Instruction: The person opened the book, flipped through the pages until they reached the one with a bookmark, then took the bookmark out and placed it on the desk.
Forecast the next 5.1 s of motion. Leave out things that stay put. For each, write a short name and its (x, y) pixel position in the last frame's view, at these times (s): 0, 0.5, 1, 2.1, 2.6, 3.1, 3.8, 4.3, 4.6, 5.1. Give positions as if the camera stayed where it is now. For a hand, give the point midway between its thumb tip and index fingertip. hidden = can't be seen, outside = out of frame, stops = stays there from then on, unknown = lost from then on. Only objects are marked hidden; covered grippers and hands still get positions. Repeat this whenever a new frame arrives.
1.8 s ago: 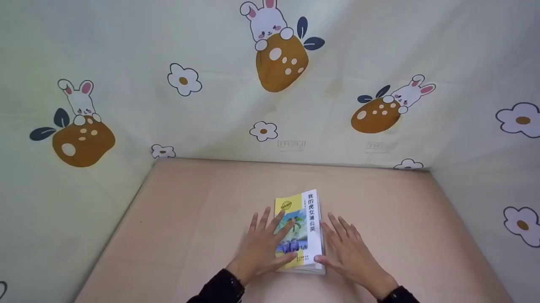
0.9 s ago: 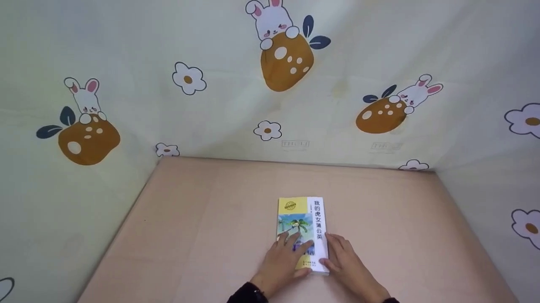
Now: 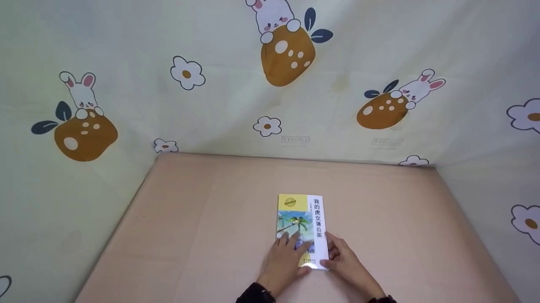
paperback book with yellow and white cover: (301, 231) (302, 231) (302, 231) (302, 230) (303, 229) (302, 229) (297, 227) (289, 226) (284, 228) (284, 229)
left hand: (308, 258) (307, 259) (308, 258) (306, 255) (305, 250) (296, 243) (266, 230) (278, 249) (280, 254) (296, 247)
right hand: (319, 249) (319, 249) (319, 248) (319, 244) (322, 238) (319, 243) (320, 244) (316, 246) stops

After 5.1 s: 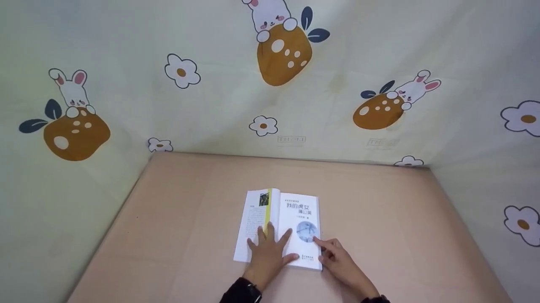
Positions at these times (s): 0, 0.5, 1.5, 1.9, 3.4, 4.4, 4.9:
left hand: (291, 247) (295, 252) (295, 255) (293, 255) (261, 232) (240, 254) (244, 240)

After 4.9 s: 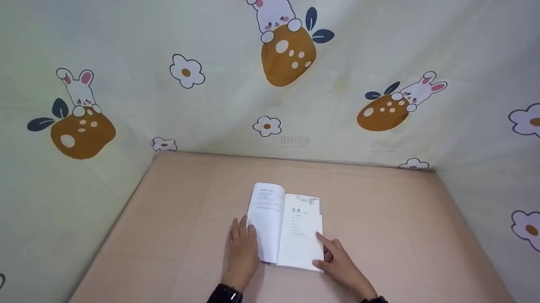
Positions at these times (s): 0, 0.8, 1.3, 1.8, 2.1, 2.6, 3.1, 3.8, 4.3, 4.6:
left hand: (246, 240) (279, 244) (289, 249) (290, 249) (290, 249) (292, 252) (292, 255) (274, 244) (256, 242) (246, 240)

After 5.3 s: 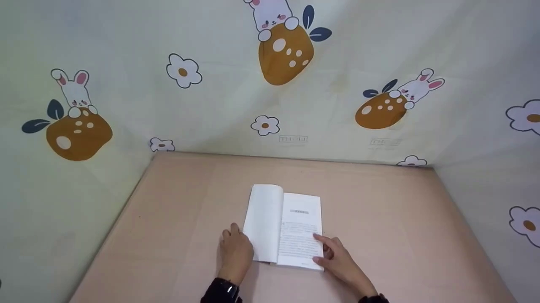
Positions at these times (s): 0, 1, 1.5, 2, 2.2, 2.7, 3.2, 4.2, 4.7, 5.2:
left hand: (238, 246) (275, 249) (281, 247) (283, 250) (289, 252) (294, 256) (292, 256) (274, 243) (253, 246) (243, 246)

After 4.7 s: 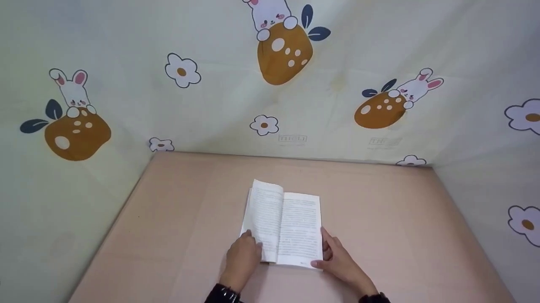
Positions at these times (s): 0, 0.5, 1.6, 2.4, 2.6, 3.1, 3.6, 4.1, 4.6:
left hand: (252, 246) (242, 246) (271, 240) (282, 246) (286, 250) (294, 256) (294, 257) (294, 256) (290, 248)

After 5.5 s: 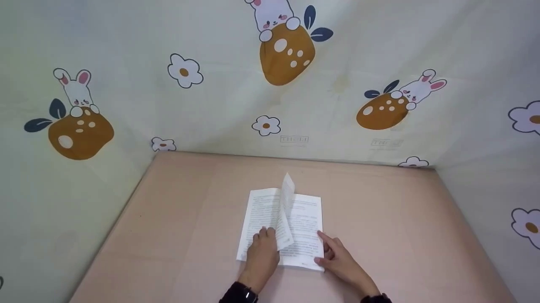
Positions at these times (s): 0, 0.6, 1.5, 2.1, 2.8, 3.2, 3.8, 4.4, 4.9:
left hand: (270, 243) (263, 244) (248, 246) (261, 238) (284, 249) (297, 256) (298, 258) (296, 256) (291, 249)

